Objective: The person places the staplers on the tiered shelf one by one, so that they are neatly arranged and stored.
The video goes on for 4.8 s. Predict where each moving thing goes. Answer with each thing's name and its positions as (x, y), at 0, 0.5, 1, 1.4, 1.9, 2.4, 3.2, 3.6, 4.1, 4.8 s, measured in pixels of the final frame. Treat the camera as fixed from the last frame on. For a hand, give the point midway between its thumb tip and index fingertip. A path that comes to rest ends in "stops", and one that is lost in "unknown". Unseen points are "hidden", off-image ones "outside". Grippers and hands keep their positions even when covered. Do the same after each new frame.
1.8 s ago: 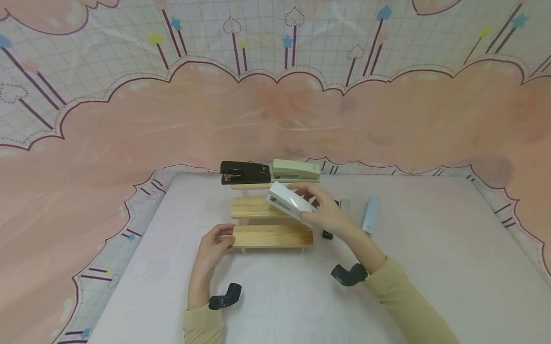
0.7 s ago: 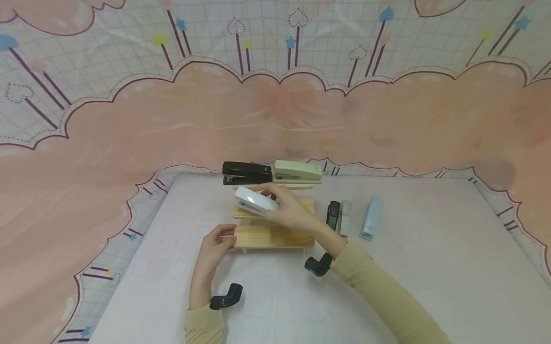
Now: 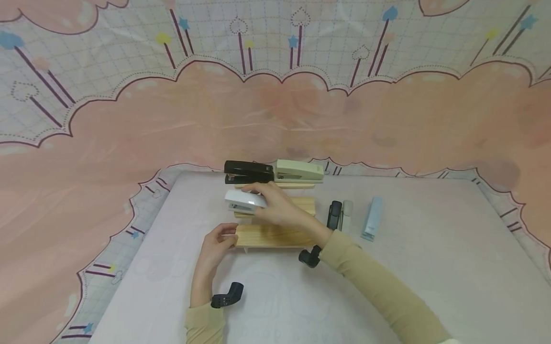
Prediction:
right hand: (242, 200) (241, 199) (242, 198) (245, 197) (253, 194) (269, 195) (315, 199) (334, 200) (358, 199) (373, 206)

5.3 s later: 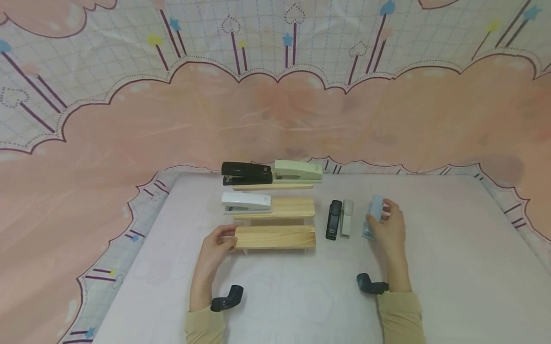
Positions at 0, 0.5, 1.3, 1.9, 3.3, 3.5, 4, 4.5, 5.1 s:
light blue stapler: (374, 217) (373, 216) (373, 216) (372, 213) (366, 203) (365, 203) (357, 202) (345, 203) (328, 202)
right hand: (373, 208) (370, 208) (370, 208) (369, 205) (361, 198) (359, 199) (351, 198) (340, 199) (322, 198)

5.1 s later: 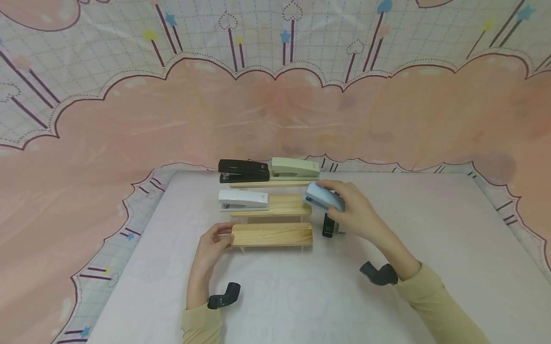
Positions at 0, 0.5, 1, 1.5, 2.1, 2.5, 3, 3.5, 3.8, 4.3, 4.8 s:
light blue stapler: (325, 200) (311, 198) (299, 200) stops
right hand: (319, 195) (304, 194) (290, 194) (283, 196) (281, 195) (284, 195) (295, 193) (319, 192) (331, 195) (339, 199) (343, 203)

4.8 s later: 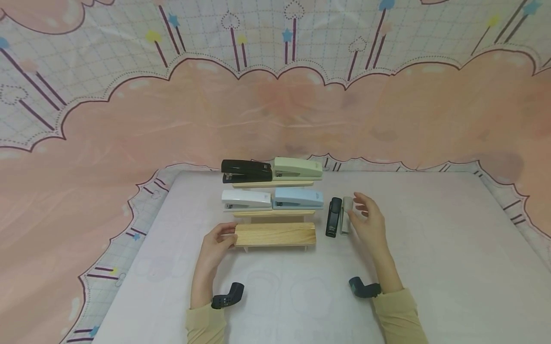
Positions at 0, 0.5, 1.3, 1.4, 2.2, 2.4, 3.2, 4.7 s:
right hand: (347, 202) (345, 207) (343, 206) (343, 206) (345, 206) (346, 206) (349, 208) (346, 216)

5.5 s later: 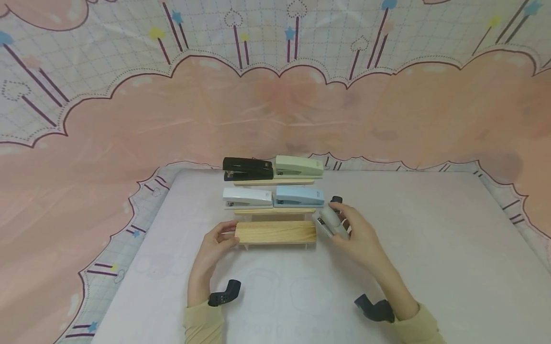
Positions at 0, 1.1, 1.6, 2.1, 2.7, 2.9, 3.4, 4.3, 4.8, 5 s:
small gray stapler: (332, 223) (286, 227) (270, 228) (260, 228) (252, 230) stops
right hand: (327, 220) (281, 222) (266, 223) (252, 224) (241, 225) (239, 226) (241, 225) (261, 223) (282, 225) (292, 224)

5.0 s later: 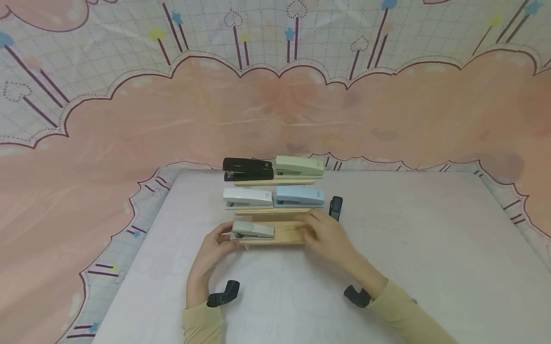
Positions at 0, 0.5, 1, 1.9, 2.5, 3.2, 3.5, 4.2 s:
right hand: (293, 224) (316, 219) (328, 211) (329, 206) (327, 205) (328, 207) (329, 207) (331, 213)

